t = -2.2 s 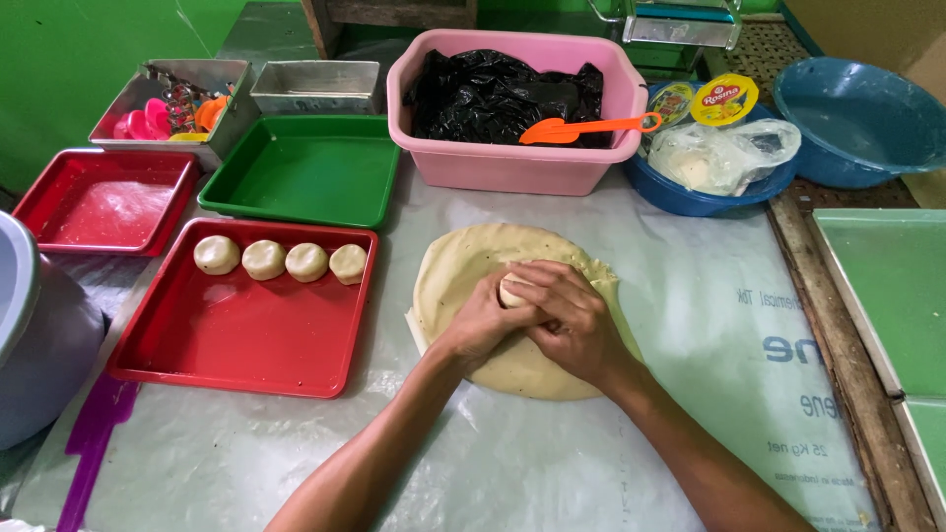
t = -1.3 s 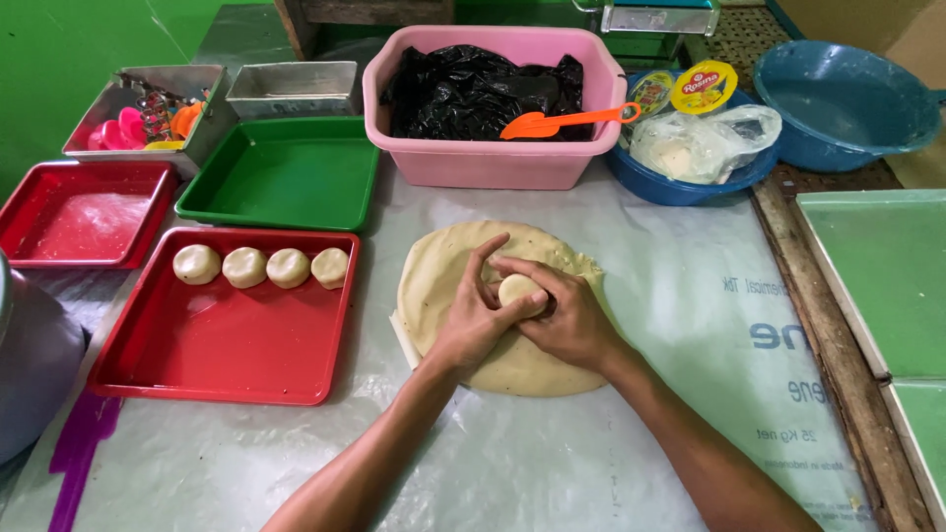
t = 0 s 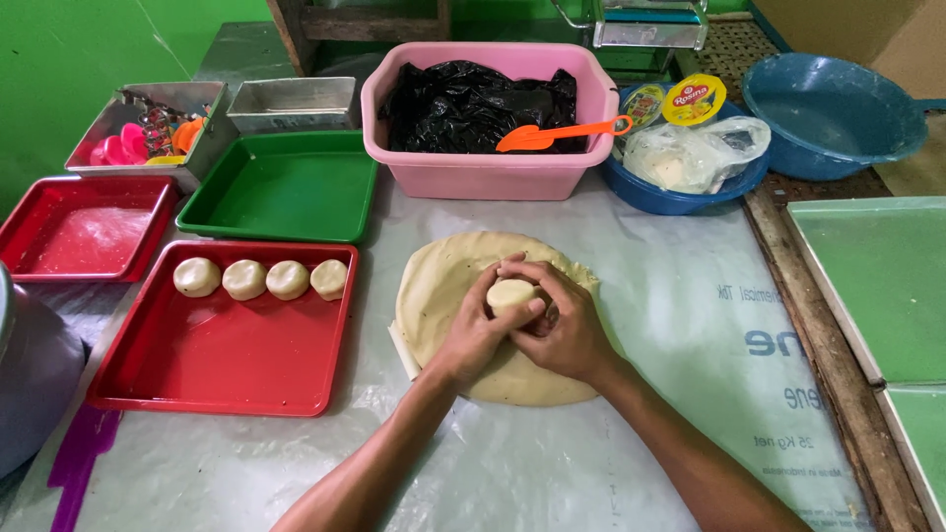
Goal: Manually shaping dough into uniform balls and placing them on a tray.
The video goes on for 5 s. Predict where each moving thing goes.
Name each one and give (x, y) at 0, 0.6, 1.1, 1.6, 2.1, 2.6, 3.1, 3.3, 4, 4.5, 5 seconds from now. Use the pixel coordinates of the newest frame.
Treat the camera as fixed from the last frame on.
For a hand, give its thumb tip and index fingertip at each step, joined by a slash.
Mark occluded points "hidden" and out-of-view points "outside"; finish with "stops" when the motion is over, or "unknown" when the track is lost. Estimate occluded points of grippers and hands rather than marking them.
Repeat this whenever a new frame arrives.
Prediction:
round dough ball: (511, 297) (503, 307) (492, 311) (495, 311) (500, 305) (493, 300) (498, 307) (509, 306) (532, 312) stops
left hand: (549, 307)/(526, 258) (543, 329)/(530, 309) (542, 328)/(530, 309) (550, 327)/(532, 310) (549, 323)/(527, 305) (547, 311)/(524, 292) (509, 276)/(514, 272) (509, 283)/(505, 261) (532, 298)/(509, 255) (544, 321)/(511, 254) (549, 333)/(518, 256)
right hand: (503, 318)/(499, 274) (511, 313)/(483, 295) (496, 321)/(474, 301) (494, 321)/(476, 299) (503, 315)/(487, 277) (514, 312)/(492, 270) (485, 342)/(490, 275) (495, 325)/(500, 288) (507, 318)/(506, 301) stops

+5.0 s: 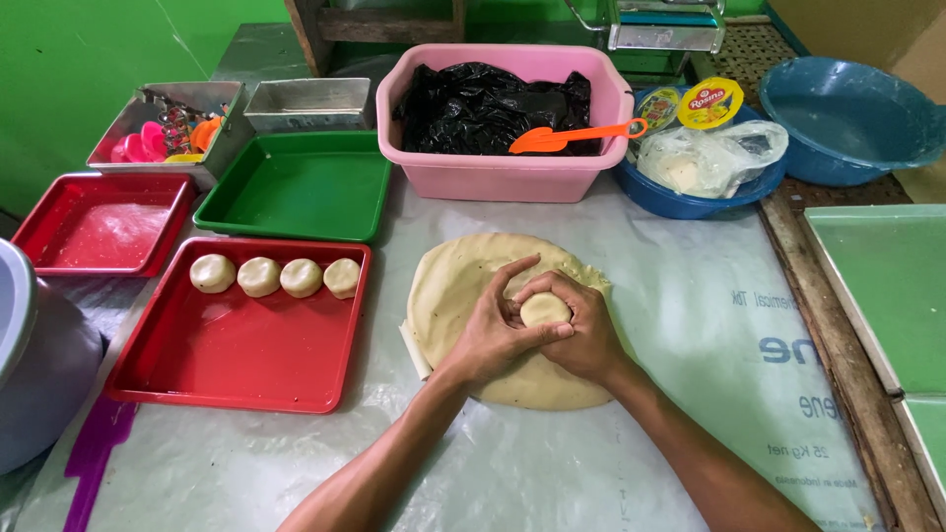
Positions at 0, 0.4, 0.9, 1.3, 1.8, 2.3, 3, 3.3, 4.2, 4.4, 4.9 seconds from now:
round dough ball: (545, 312) (529, 305) (514, 299) (513, 305) (502, 300) (490, 294) (493, 303) (492, 305) (497, 300) (502, 294) (529, 285)
left hand: (559, 334)/(528, 257) (528, 280)/(523, 259) (559, 311)/(535, 262) (554, 317)/(525, 258) (544, 306)/(515, 259) (521, 287)/(503, 262) (504, 276)/(502, 260) (481, 269)/(499, 261) (485, 273)/(493, 256) (512, 291)/(497, 251) (541, 293)/(499, 251)
right hand: (522, 320)/(514, 304) (509, 332)/(511, 282) (525, 313)/(511, 269) (541, 304)/(507, 284) (522, 329)/(525, 254) (526, 295)/(533, 244) (525, 299)/(534, 241) (536, 292)/(537, 243) (524, 295)/(536, 280) (505, 328)/(519, 252) (521, 302)/(533, 253)

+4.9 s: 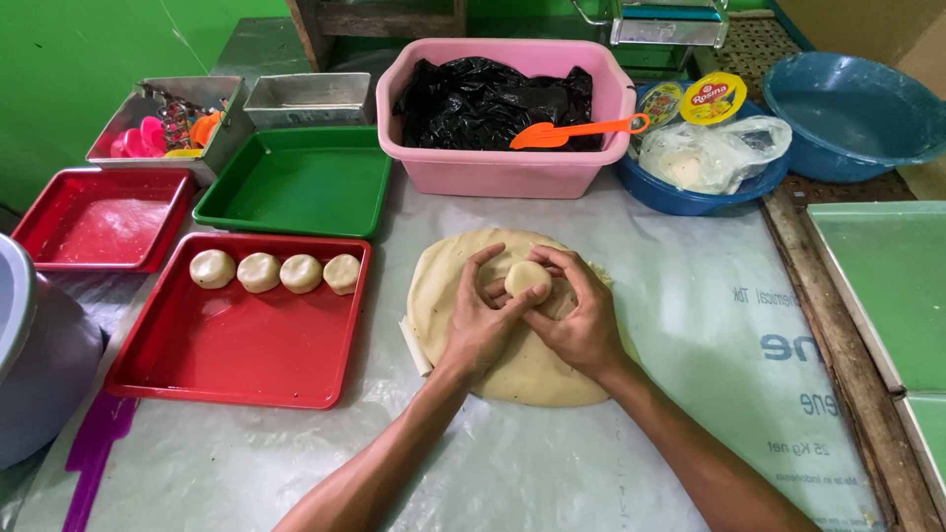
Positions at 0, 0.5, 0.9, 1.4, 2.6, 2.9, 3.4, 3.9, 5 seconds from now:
round dough ball: (528, 282) (544, 259) (499, 239) (253, 281) (175, 328) stops
left hand: (539, 290)/(497, 248) (511, 266)/(494, 242) (495, 274)/(496, 261) (532, 300)/(521, 279) (468, 297)/(456, 283) (477, 297)/(477, 289) (531, 298)/(527, 280) (541, 292)/(541, 265) (582, 307)/(572, 259)
right hand: (519, 299)/(530, 250) (527, 283)/(544, 229) (495, 286)/(487, 219) (225, 309)/(220, 277) (311, 251)/(306, 238) (511, 245)/(515, 240) (517, 243)/(542, 241) (531, 234)/(558, 256) (563, 225)/(583, 267)

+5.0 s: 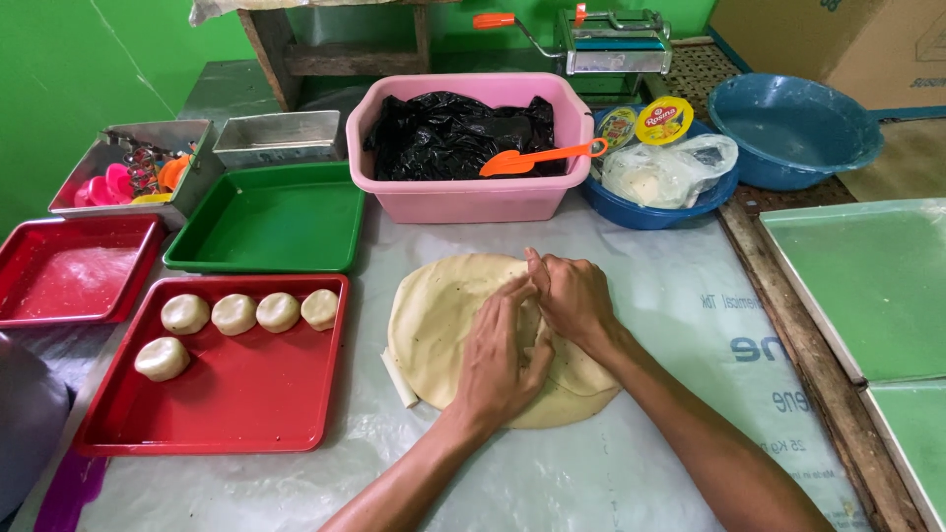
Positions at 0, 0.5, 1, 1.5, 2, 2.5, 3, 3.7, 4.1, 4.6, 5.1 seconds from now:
torn lump of dough: hidden hidden hidden (572, 275) (546, 298) (474, 306) (481, 325) (488, 326) (482, 325) (479, 309) (481, 309)
left hand: (548, 335)/(536, 289) (581, 351)/(532, 273) (583, 354)/(539, 276) (582, 351)/(537, 277) (546, 352)/(531, 282) (425, 275)/(495, 268) (480, 282)/(506, 286) (490, 278)/(512, 293) (481, 278)/(508, 291) (505, 295)/(508, 287) (511, 297)/(514, 292)
right hand: (528, 254)/(551, 293) (544, 245)/(560, 289) (579, 232)/(579, 291) (583, 235)/(584, 299) (554, 250)/(543, 285) (505, 297)/(481, 302) (500, 303)/(502, 291) (587, 306)/(586, 311) (584, 272)/(572, 276) (509, 326)/(488, 290) (592, 301)/(573, 294)

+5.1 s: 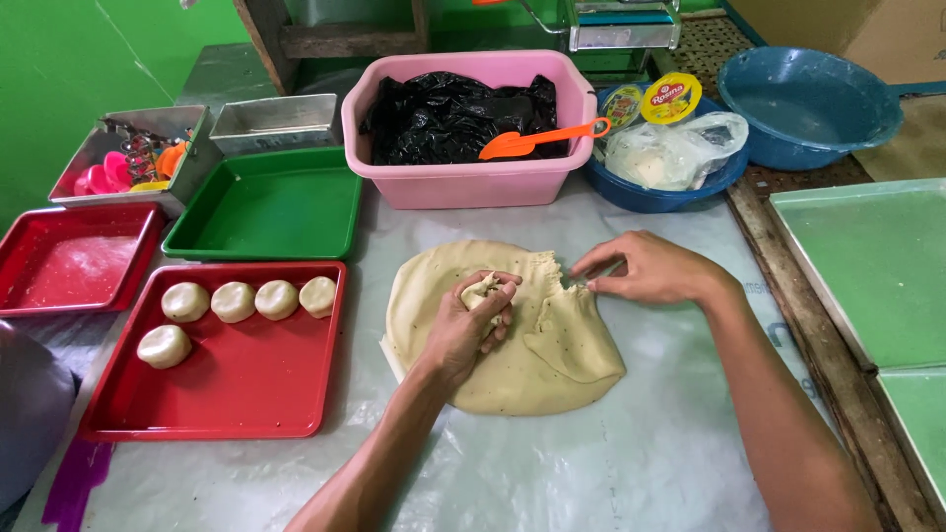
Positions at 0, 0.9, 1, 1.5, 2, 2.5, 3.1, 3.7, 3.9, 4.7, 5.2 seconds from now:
torn lump of dough: (482, 297) (482, 302) (483, 303) (491, 317) (486, 319) (487, 312) (492, 315) (495, 309) (503, 308) (544, 287) (554, 298)
left hand: (512, 284)/(515, 279) (510, 287)/(512, 289) (509, 287)/(513, 289) (496, 274)/(515, 286) (468, 261)/(514, 285) (474, 272)/(511, 277) (480, 259)/(508, 299) (475, 258)/(496, 305) (436, 281)/(497, 289) (466, 286)/(482, 272) (487, 292)/(500, 274)
right hand: (596, 288)/(576, 281) (569, 275)/(590, 261) (578, 257)/(580, 251) (522, 297)/(525, 293) (484, 300)/(474, 292) (478, 322)/(476, 304) (481, 318)/(483, 305) (491, 302)/(488, 277) (467, 332)/(468, 275) (559, 223)/(511, 266) (557, 225)/(560, 303)

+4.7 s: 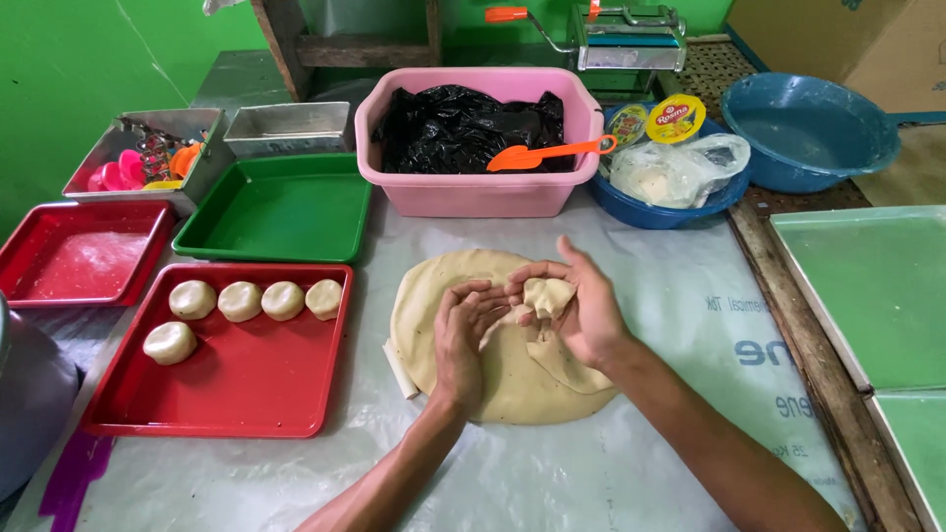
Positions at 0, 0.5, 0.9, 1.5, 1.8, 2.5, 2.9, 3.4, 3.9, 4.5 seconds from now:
torn lump of dough: (548, 297) (558, 307) (508, 313) (480, 311) (479, 312) (484, 313) (482, 312) (477, 310) (485, 318) (486, 309)
left hand: (472, 293)/(487, 280) (492, 300)/(505, 283) (462, 284)/(489, 279) (507, 296)/(514, 284) (508, 292)/(512, 311) (519, 298)/(516, 316) (517, 299)/(515, 314) (501, 286)/(507, 291) (479, 281)/(508, 291) (507, 300)/(515, 285)
right hand: (564, 235)/(516, 275) (562, 237)/(564, 313) (521, 310)/(488, 295) (511, 325)/(493, 273) (545, 309)/(539, 278) (551, 294)/(544, 280) (558, 289)/(549, 290) (542, 295)/(528, 282) (514, 320)/(490, 313) (528, 291)/(519, 278)

